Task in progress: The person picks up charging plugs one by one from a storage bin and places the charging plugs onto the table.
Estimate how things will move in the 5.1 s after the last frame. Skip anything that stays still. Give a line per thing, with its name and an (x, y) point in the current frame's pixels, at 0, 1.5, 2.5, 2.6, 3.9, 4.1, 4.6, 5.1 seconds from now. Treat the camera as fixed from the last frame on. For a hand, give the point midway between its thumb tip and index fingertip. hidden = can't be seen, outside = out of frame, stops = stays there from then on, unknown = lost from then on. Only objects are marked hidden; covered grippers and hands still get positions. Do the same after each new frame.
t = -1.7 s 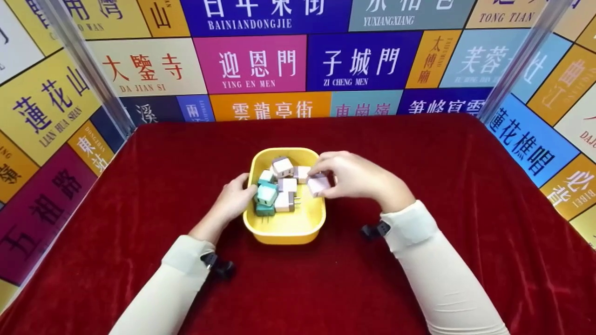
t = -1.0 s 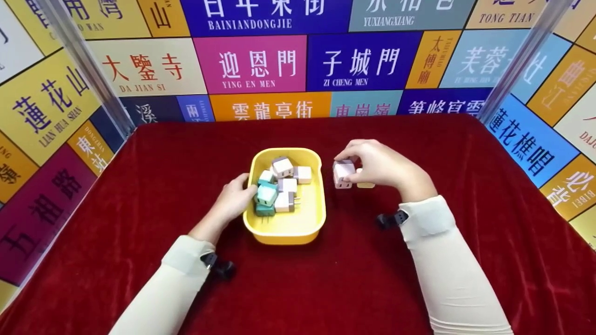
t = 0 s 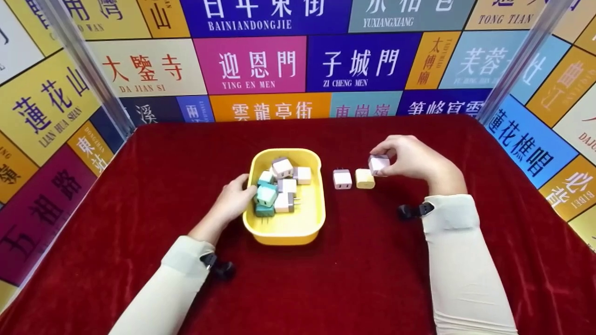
pink charging plug: (379, 165) (387, 175) (387, 179) stops
right hand: (380, 161) (389, 171) (389, 175) (389, 174) (384, 165) (380, 163) (365, 161) (344, 166)

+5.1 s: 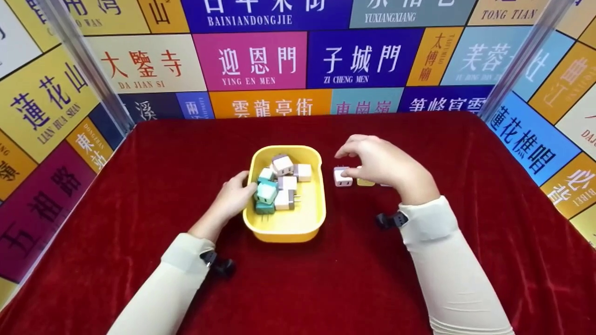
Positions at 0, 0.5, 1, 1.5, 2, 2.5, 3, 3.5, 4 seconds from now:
pink charging plug: (285, 199) (285, 199) (285, 199) (281, 201) (283, 205) (289, 207) (293, 208) stops
right hand: (345, 163) (316, 179) (298, 196) (295, 202) stops

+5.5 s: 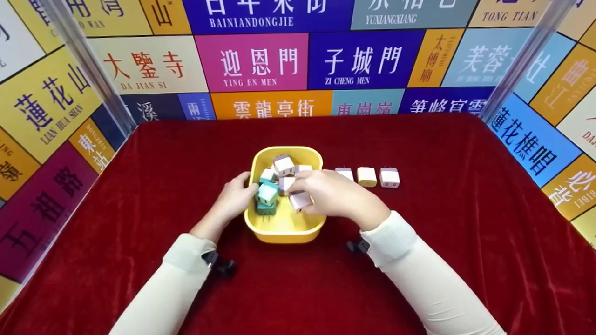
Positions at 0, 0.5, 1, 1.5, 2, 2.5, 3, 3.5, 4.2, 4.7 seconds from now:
pink charging plug: (301, 200) (310, 190) (331, 175) (353, 165) (375, 163) (393, 163) (409, 167) (414, 172) (413, 176) (412, 178)
right hand: (302, 198) (311, 188) (330, 173) (354, 163) (376, 159) (394, 159) (409, 164) (417, 169) (414, 172) (413, 175)

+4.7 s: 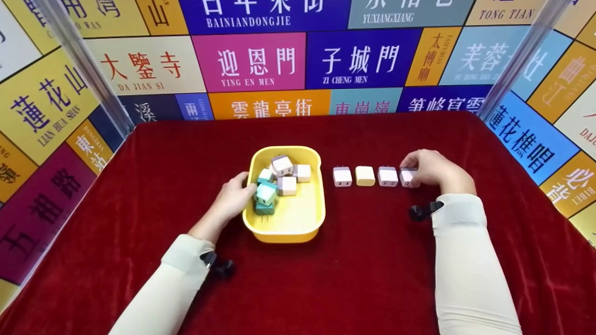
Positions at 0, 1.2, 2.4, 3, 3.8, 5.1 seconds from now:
right hand: (411, 173) (410, 172) (376, 147) (333, 156) (281, 186) (273, 195)

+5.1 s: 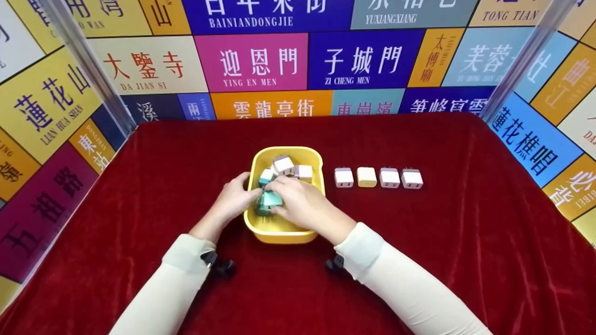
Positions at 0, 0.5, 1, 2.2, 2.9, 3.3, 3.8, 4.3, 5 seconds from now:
green charging plug: (271, 199) (274, 205) (282, 202) (313, 181) (339, 166) (359, 159) (383, 151) (405, 150) (429, 155)
right hand: (274, 196) (277, 201) (286, 198) (313, 178) (340, 164) (361, 156) (385, 149) (405, 147) (429, 153)

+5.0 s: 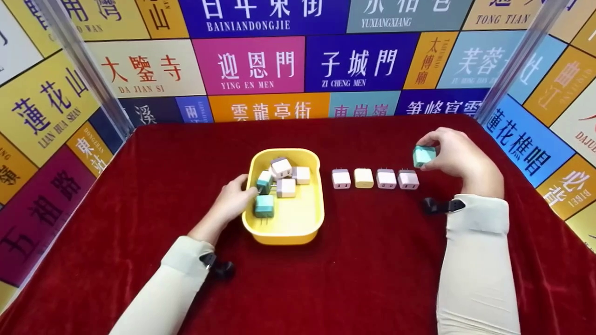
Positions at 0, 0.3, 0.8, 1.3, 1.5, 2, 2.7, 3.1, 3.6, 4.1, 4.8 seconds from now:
green charging plug: (425, 156) (431, 161) (434, 169) (432, 177) stops
right hand: (425, 154) (431, 158) (434, 167) (433, 175) (433, 177) (432, 177) (430, 177) (430, 176) (431, 174) (425, 159) (407, 151)

